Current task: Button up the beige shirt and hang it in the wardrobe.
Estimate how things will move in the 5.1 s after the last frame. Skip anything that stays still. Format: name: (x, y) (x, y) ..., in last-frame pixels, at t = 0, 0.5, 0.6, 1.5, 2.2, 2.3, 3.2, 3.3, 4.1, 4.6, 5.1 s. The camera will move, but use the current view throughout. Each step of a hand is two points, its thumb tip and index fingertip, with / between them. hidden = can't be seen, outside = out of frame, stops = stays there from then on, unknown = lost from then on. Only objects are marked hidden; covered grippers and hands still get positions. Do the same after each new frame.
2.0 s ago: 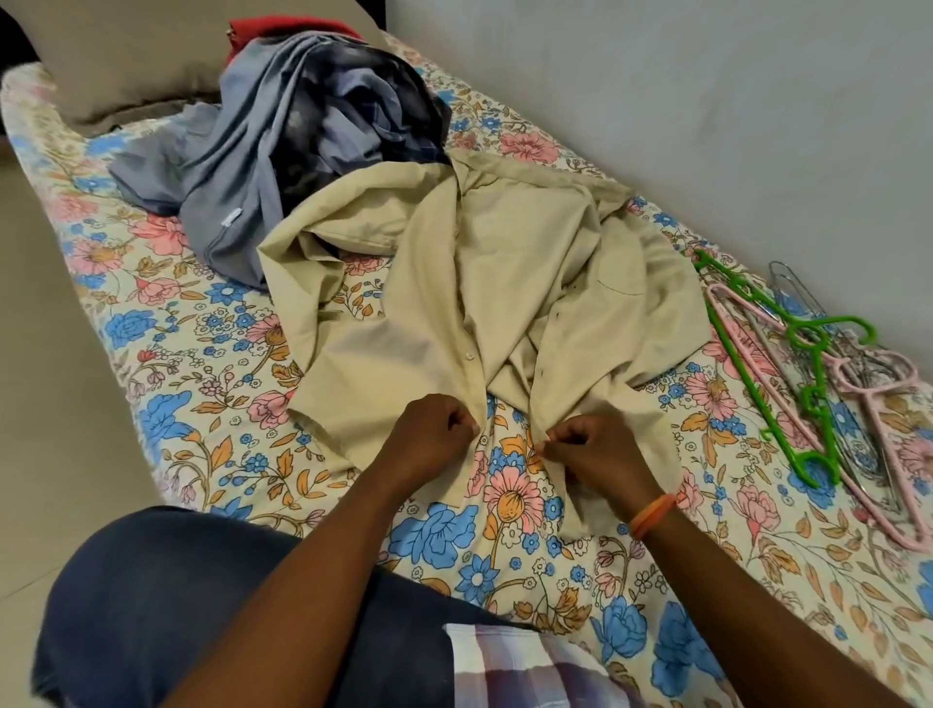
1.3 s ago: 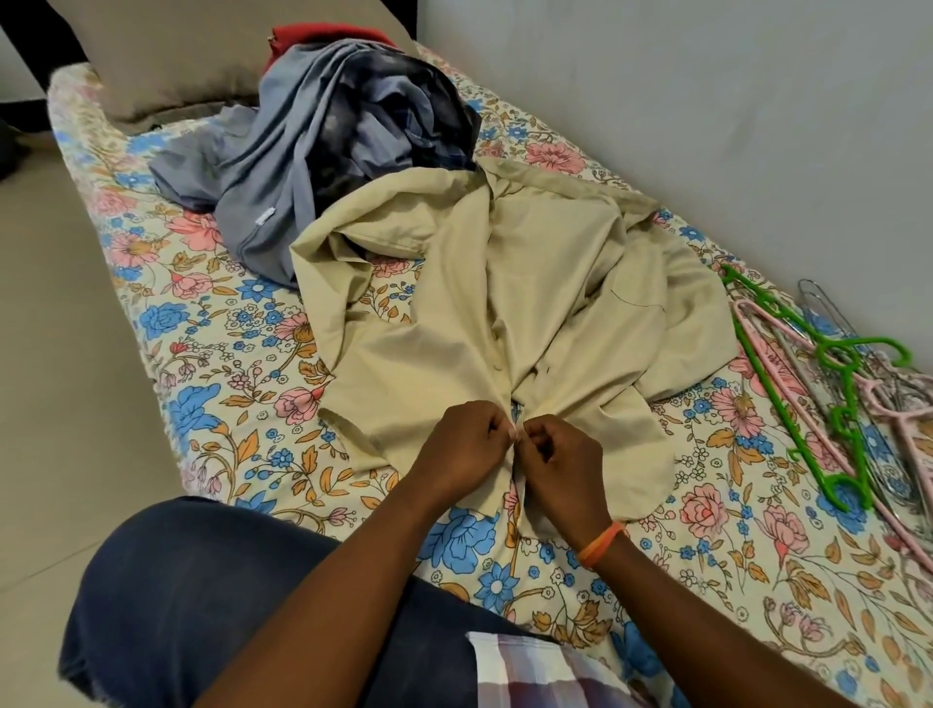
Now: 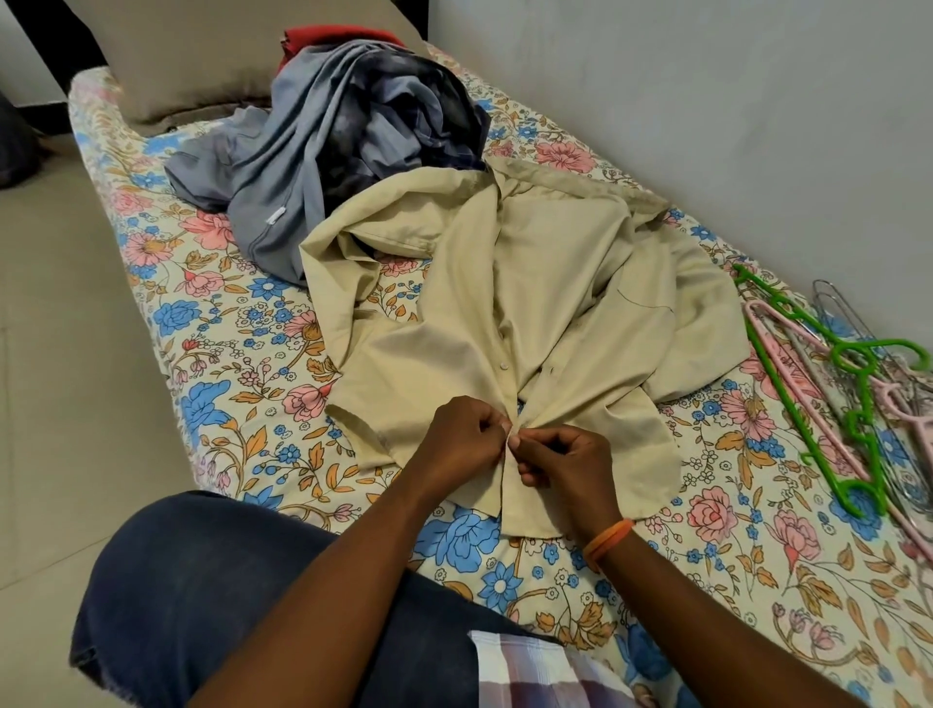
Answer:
left hand: (503, 424)/(504, 445) (505, 424)/(509, 434) (507, 422)/(511, 435) (500, 381)/(499, 384) (502, 372)/(510, 376) (516, 374)/(525, 379) (529, 387)/(534, 394) (529, 385)/(532, 389) (517, 390)/(532, 402) (519, 402)/(520, 394) (490, 349)/(490, 363)
right hand: (512, 441)/(516, 442) (509, 439)/(515, 438) (511, 439)/(517, 438) (541, 390)/(562, 395) (567, 377)/(565, 382) (562, 377)/(561, 380) (542, 402)/(536, 398) (539, 405)/(537, 398) (530, 396)/(532, 399) (568, 350)/(575, 354) (576, 344)/(571, 362)

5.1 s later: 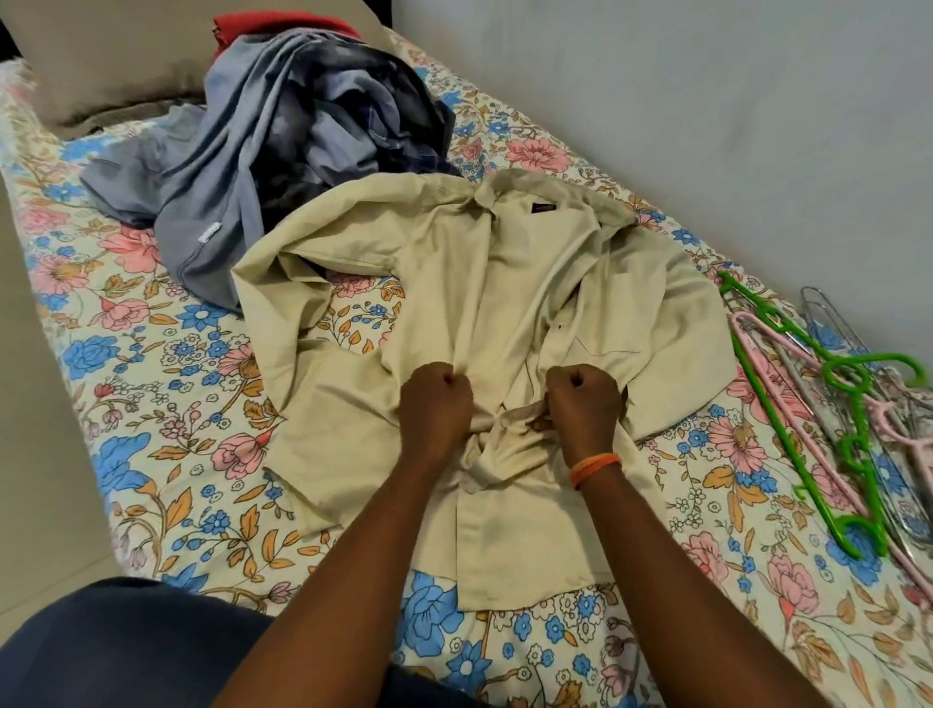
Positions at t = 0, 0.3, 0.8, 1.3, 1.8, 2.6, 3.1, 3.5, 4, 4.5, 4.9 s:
beige shirt: (503, 368) (496, 372) (500, 370) (496, 373) (495, 373) (492, 379) stops
left hand: (453, 382)/(452, 401) (433, 382)/(441, 404) (443, 349)/(446, 371) (464, 404)/(476, 378) (478, 366)/(487, 370) (495, 393)/(508, 400) (497, 393)/(514, 405) (496, 397)/(510, 404) (499, 397)/(511, 404) (502, 397)/(503, 395) (500, 402)/(511, 416)
right hand: (548, 374)/(543, 395) (508, 382)/(538, 390) (555, 381)/(554, 384) (546, 382)/(545, 383) (521, 379)/(525, 378) (536, 389)/(536, 387) (521, 402)/(517, 393) (514, 410)/(509, 402) (508, 414)/(512, 402) (507, 411)/(512, 404) (507, 413)/(508, 411)

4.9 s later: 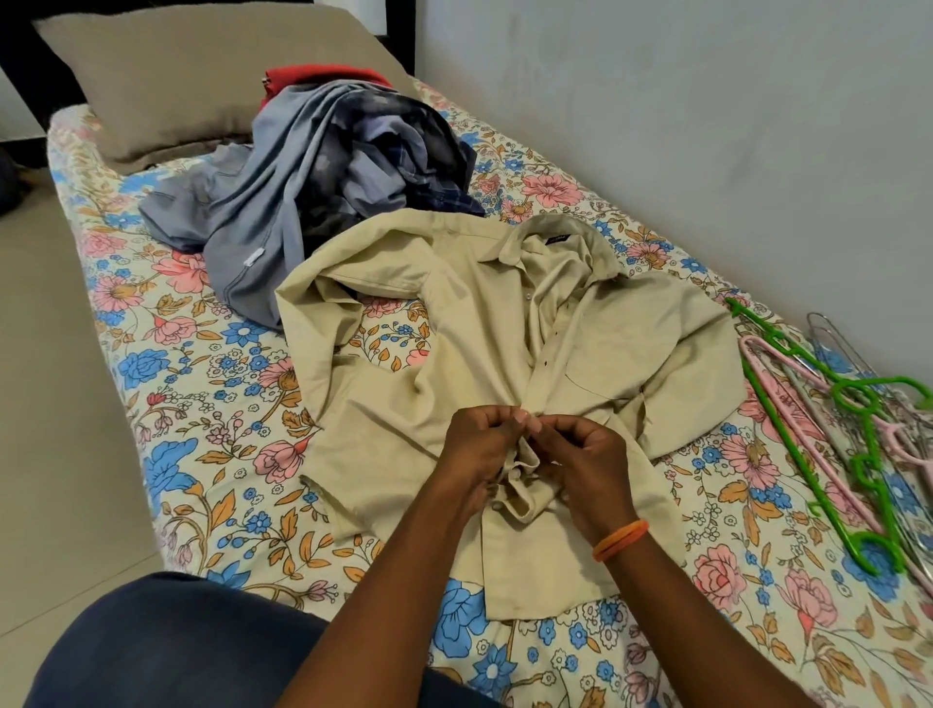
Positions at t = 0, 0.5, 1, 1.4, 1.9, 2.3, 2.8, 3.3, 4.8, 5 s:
left hand: (524, 415)/(535, 428) (529, 429)/(535, 416) (515, 371)/(509, 379) (527, 370)/(526, 379) (527, 408)/(534, 421) (521, 414)/(527, 428) (515, 413)/(528, 428) (516, 405)/(524, 427) (524, 388)/(532, 395) (521, 400)/(532, 415)
right hand: (532, 424)/(531, 423) (566, 375)/(570, 376) (558, 396)/(555, 398) (567, 386)/(567, 385) (543, 416)/(540, 415) (534, 424)/(533, 421) (525, 423)/(526, 422) (550, 413)/(550, 409) (538, 400)/(537, 395) (534, 412)/(532, 400)

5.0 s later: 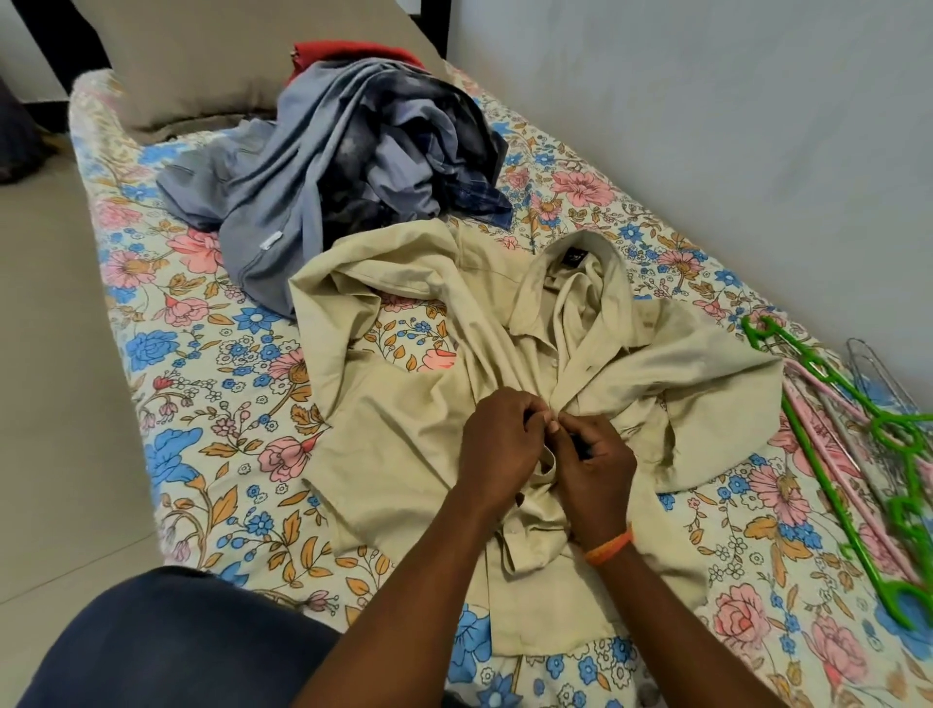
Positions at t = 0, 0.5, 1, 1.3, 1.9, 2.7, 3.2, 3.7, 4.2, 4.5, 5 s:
left hand: (542, 413)/(552, 429) (537, 413)/(546, 427) (526, 413)/(538, 427) (532, 412)/(540, 424) (528, 374)/(532, 382) (546, 362)/(558, 362) (534, 395)/(549, 400) (530, 403)/(542, 405) (540, 402)/(551, 404) (537, 400)/(549, 405) (530, 402)/(539, 403)
right hand: (554, 425)/(553, 413) (549, 430)/(547, 418) (537, 423)/(539, 419) (560, 418)/(559, 412) (592, 388)/(585, 389) (575, 375)/(577, 375) (555, 402)/(550, 406) (546, 409)/(548, 408) (564, 408)/(559, 425) (557, 408)/(555, 419) (550, 414)/(542, 410)

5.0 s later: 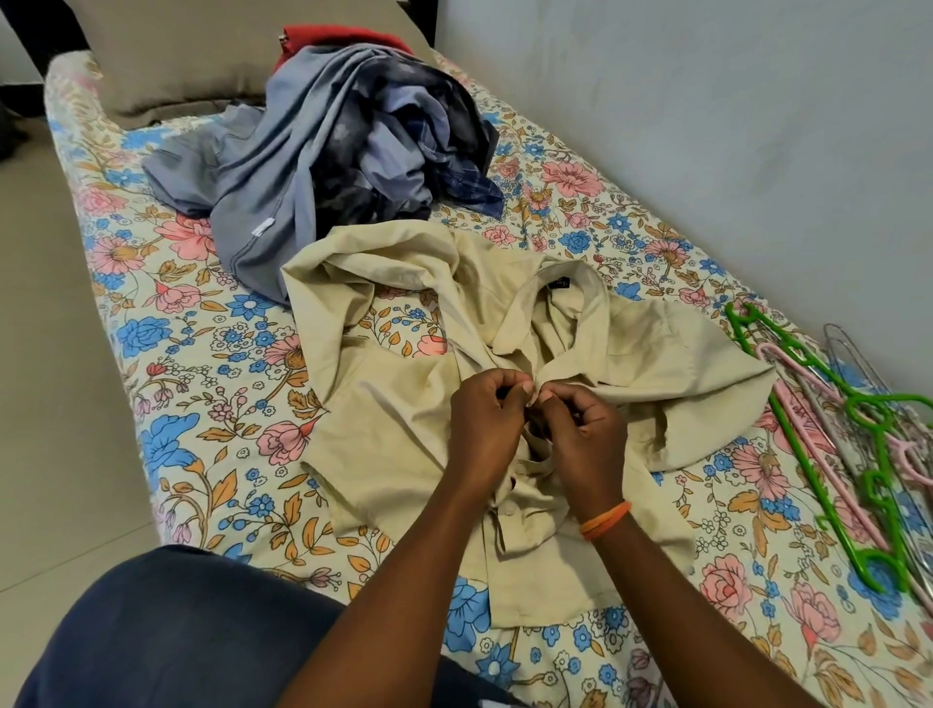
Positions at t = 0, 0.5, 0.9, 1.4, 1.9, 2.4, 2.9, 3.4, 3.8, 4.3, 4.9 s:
beige shirt: (518, 409) (519, 411) (516, 411) (526, 416) (523, 416) (523, 416) (529, 421) (519, 422) (537, 414) (551, 414) (325, 331)
green plastic hanger: (845, 441) (845, 441) (845, 441) (845, 441) (844, 425) (838, 419) (875, 341) (675, 236) (688, 181) (647, 168) (322, 61)
left hand: (525, 384)/(534, 385) (535, 391)/(536, 391) (518, 389)/(531, 397) (538, 405)/(543, 383) (684, 489)/(674, 467) (700, 468)/(684, 439) (631, 354)/(626, 347) (524, 326)/(507, 331) (534, 241)/(530, 245) (504, 29)/(498, 64) outside
right hand: (544, 395)/(537, 391) (537, 402)/(538, 399) (533, 403)/(535, 399) (619, 406)/(621, 405) (843, 430)/(878, 419) (884, 421)/(872, 400) (913, 339)/(890, 322) (687, 229)/(670, 247) (697, 196)/(656, 219) (651, 197)/(643, 239) (369, 131)/(388, 183)

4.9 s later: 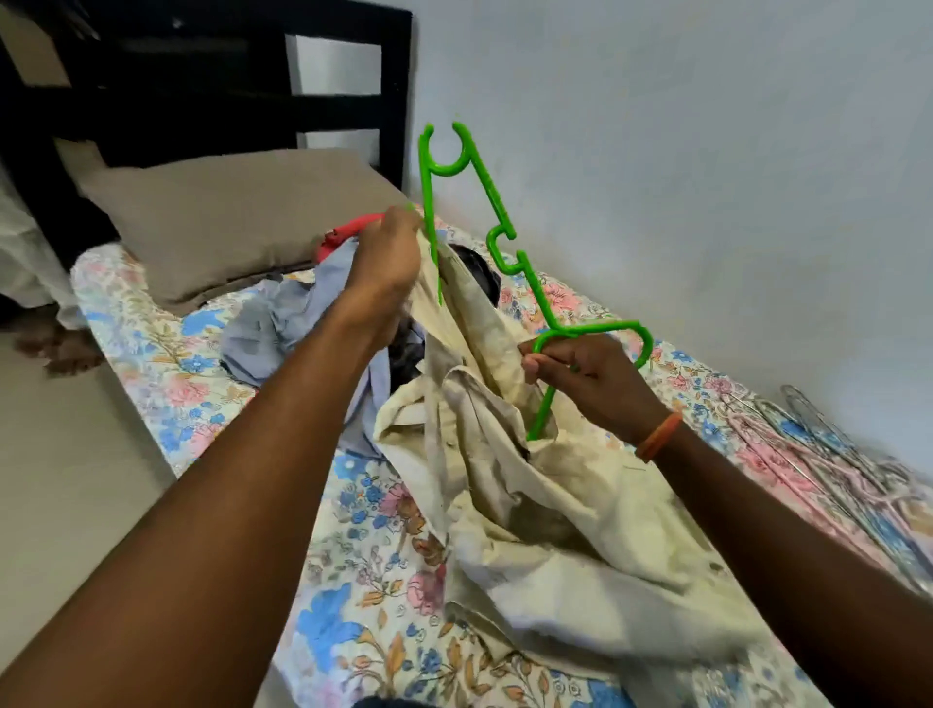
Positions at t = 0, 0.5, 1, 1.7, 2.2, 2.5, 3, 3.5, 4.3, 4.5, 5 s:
right hand: (526, 357)/(528, 381) outside unknown

